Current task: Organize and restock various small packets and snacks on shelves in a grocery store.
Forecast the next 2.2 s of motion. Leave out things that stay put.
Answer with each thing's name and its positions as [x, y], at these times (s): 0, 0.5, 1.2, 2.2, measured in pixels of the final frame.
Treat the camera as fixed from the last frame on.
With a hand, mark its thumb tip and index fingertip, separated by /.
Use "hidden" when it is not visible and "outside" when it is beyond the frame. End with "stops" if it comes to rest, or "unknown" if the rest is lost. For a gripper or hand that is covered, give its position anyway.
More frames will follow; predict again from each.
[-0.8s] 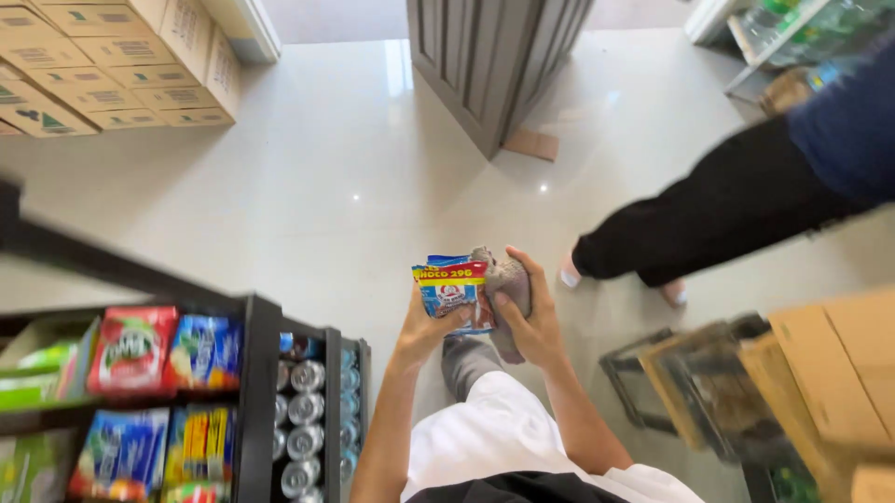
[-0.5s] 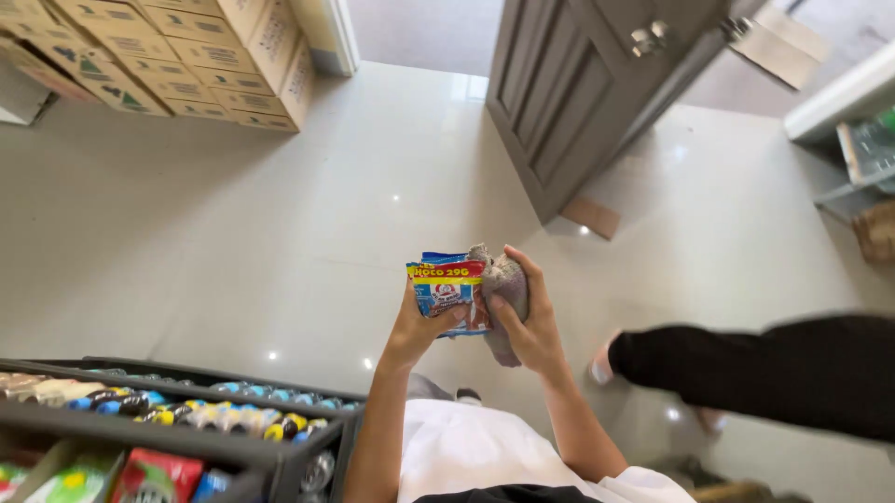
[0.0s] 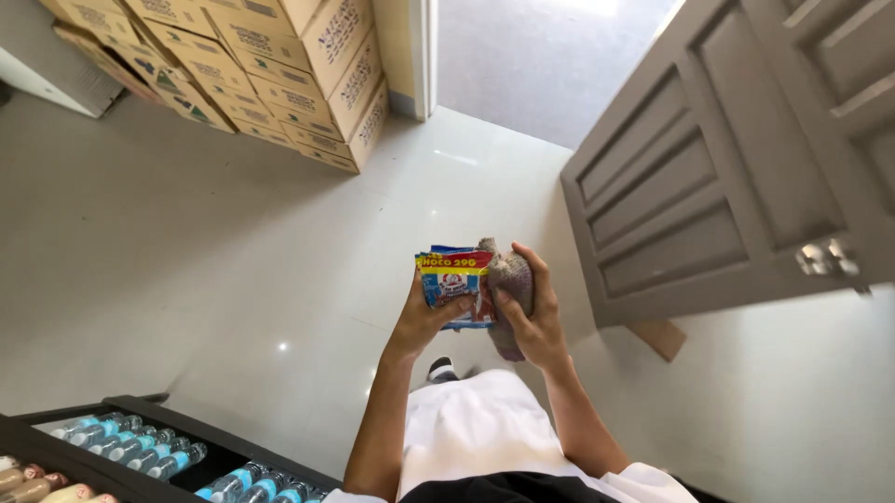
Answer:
bunch of blue choco drink sachets: [456, 285] [394, 48] outside outside
gray-brown cloth: [510, 292] [437, 39] outside outside
left hand: [473, 300]/[462, 270] [409, 50]/[400, 39] outside outside
right hand: [500, 292]/[516, 249] [430, 38]/[433, 7] outside outside

